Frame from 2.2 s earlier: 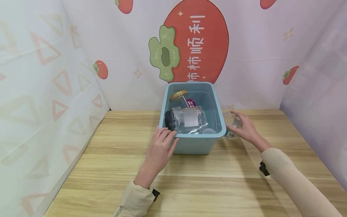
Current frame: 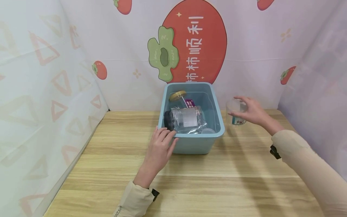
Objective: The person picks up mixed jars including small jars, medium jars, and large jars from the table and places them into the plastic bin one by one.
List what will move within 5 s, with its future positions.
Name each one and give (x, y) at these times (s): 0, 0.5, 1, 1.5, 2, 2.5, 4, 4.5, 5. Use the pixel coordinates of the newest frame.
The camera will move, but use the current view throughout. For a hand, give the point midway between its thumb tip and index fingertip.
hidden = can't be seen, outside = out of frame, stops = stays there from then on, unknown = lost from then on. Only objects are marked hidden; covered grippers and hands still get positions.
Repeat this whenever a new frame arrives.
small clear jar with blue and white label: (236, 112) (235, 107) (235, 103) (234, 99) (233, 96) (232, 93) (224, 87) (220, 86) (215, 86)
right hand: (233, 106) (232, 101) (231, 97) (230, 93) (229, 90) (227, 86) (217, 80) (213, 80) (208, 79)

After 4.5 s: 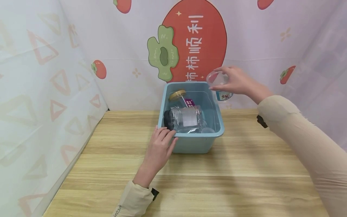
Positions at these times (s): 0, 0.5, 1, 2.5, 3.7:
small clear jar with blue and white label: (220, 86) (215, 85) (209, 85) (199, 88) (197, 101)
right hand: (213, 79) (208, 79) (203, 79) (193, 80) unknown

